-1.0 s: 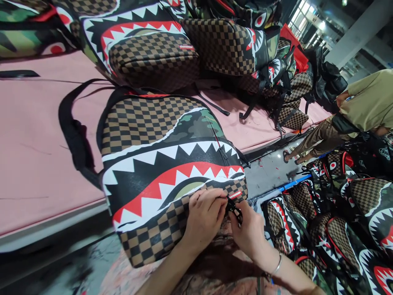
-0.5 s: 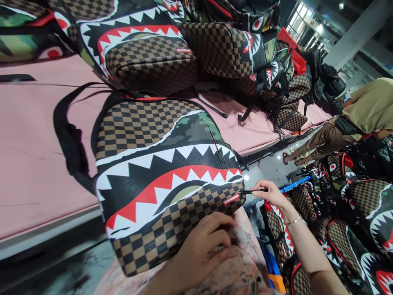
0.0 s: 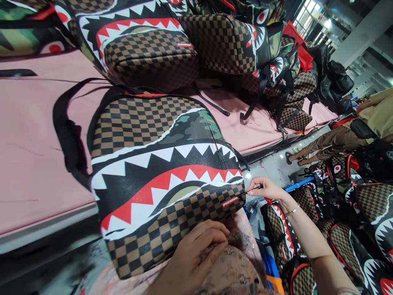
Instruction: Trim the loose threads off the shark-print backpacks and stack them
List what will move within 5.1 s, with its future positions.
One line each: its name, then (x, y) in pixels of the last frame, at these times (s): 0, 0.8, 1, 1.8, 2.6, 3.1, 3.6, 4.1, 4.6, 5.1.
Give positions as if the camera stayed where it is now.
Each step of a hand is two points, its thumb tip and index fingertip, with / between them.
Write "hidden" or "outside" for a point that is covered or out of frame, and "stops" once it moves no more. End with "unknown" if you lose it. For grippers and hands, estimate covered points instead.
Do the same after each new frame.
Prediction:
checkered shark-print backpack: (165, 180) (164, 180) (165, 180) (165, 180) (170, 184) (160, 174) (190, 176) (186, 176) (183, 191) (182, 192)
black thread snips with red ribbon: (255, 188) (251, 187) (251, 187) (241, 193) (237, 172) (264, 171) (259, 169) (230, 179) (171, 203) (149, 212)
left hand: (220, 246)/(225, 250) (215, 245)/(220, 249) (215, 245)/(221, 251) (210, 246)/(216, 252) (203, 227)/(210, 205) (95, 232)/(104, 200) unknown
right hand: (247, 195)/(250, 194) (244, 195)/(246, 193) (243, 196)/(246, 194) (233, 202)/(237, 198) (235, 173)/(236, 174) (268, 172)/(259, 179) (263, 170)/(255, 176) (233, 185)/(229, 181) (168, 209)/(168, 203) (140, 225)/(145, 215)

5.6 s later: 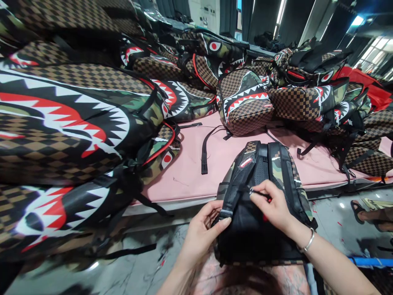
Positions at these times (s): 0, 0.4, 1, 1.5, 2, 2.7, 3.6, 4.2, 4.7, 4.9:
checkered shark-print backpack: (261, 203) (263, 204) (263, 205) (265, 203) (266, 204) (267, 204) (266, 204) (265, 203) (268, 207) (268, 205)
black thread snips with red ribbon: (255, 193) (254, 185) (253, 186) (249, 191) (233, 167) (236, 196) (237, 191) (239, 174) (232, 187) (227, 220)
left hand: (232, 219)/(228, 207) (234, 199)/(232, 185) (223, 188)/(226, 189) (224, 188)/(226, 189) unknown
right hand: (250, 196)/(251, 193) (246, 187)/(254, 194) (249, 190)/(252, 188) (248, 192)/(251, 195) (230, 176)/(233, 178) (240, 197)/(237, 193) (237, 193)/(236, 191) (227, 178)/(238, 185) (230, 193)/(231, 187) (232, 220)/(227, 218)

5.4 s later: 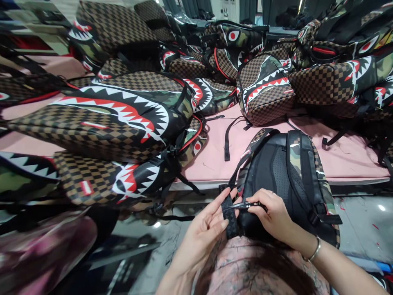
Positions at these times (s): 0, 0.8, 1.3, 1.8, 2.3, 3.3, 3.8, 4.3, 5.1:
checkered shark-print backpack: (284, 188) (285, 187) (285, 187) (286, 186) (280, 187) (274, 190) (281, 193) (288, 196) (289, 191)
black thread snips with red ribbon: (247, 205) (244, 203) (246, 203) (247, 204) (261, 178) (242, 179) (246, 179) (250, 180) (260, 180)
left hand: (232, 221)/(229, 191) (236, 215)/(242, 214) (237, 217)/(245, 218) (242, 213)/(249, 213) (225, 188)/(224, 189) unknown
right hand: (249, 205)/(246, 207) (255, 203)/(249, 203) (255, 203)/(249, 201) (255, 203)/(250, 206) (262, 180)/(260, 183) (236, 183)/(236, 180) unknown

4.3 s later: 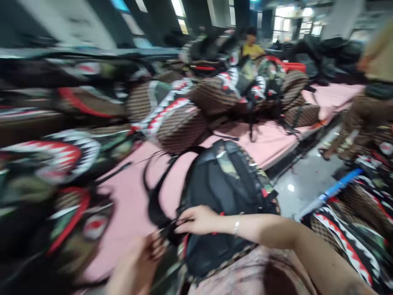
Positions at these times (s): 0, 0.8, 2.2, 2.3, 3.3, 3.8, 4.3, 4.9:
checkered shark-print backpack: (226, 206) (209, 208) (211, 204) (211, 204) (213, 203) stops
black thread snips with red ribbon: (178, 221) (182, 217) (185, 214) (184, 217) (188, 218) (217, 161) (194, 217) (193, 219)
left hand: (163, 219)/(168, 230) (150, 247)/(159, 238) (170, 233)/(174, 228) (169, 233)/(173, 228) (173, 229)/(175, 226) (177, 233)/(179, 231) (175, 232)/(173, 231) (178, 231)/(179, 228)
right hand: (171, 235)/(175, 232) (183, 222)/(183, 223) (187, 217)/(191, 214) (186, 220)/(192, 216) (183, 220)/(189, 225) (214, 160)/(214, 168) (193, 217)/(198, 220) (191, 219)/(197, 222)

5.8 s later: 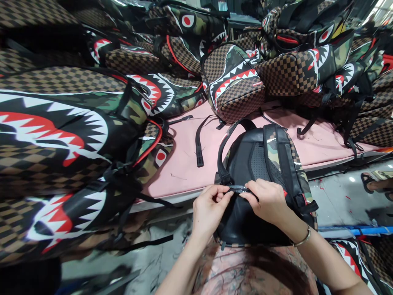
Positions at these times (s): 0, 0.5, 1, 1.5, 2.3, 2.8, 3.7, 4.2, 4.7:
checkered shark-print backpack: (264, 187) (264, 187) (264, 188) (265, 188) (263, 188) (263, 188) (263, 188) (263, 187) (249, 184)
black thread snips with red ribbon: (240, 189) (241, 189) (241, 188) (249, 179) (231, 195) (229, 193) (237, 192) (237, 191) (303, 201)
left hand: (231, 191)/(229, 191) (232, 193)/(230, 191) (235, 193)/(231, 192) (230, 190)/(226, 195) (218, 187)/(212, 195) (220, 190)/(214, 195) (225, 196)/(222, 192) (226, 197)/(221, 193) (192, 170)/(188, 173)
right hand: (242, 193)/(247, 191) (242, 192)/(248, 191) (244, 191)/(249, 192) (247, 183)/(249, 184) (232, 200)/(236, 192) (232, 198)/(234, 191) (235, 194)/(237, 195) (235, 191)/(236, 195) (289, 206)/(290, 202)

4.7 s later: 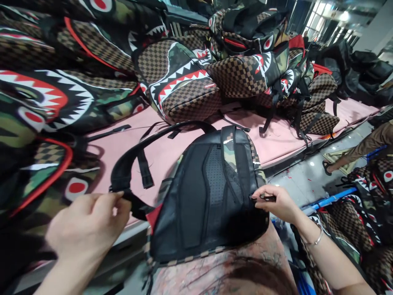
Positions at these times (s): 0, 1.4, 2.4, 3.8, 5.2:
checkered shark-print backpack: (209, 197) (199, 204) (201, 203) (202, 200) (202, 200)
black thread snips with red ribbon: (264, 198) (242, 210) (239, 206) (244, 198) (241, 195)
left hand: (125, 200)/(119, 205) (219, 212)/(222, 214) (222, 210)/(221, 214) (215, 194)/(215, 194) (219, 195)/(218, 196)
right hand: (251, 207)/(253, 202) (229, 223)/(230, 218) (243, 208)/(246, 205) (247, 200)/(246, 198) (243, 197)/(241, 193)

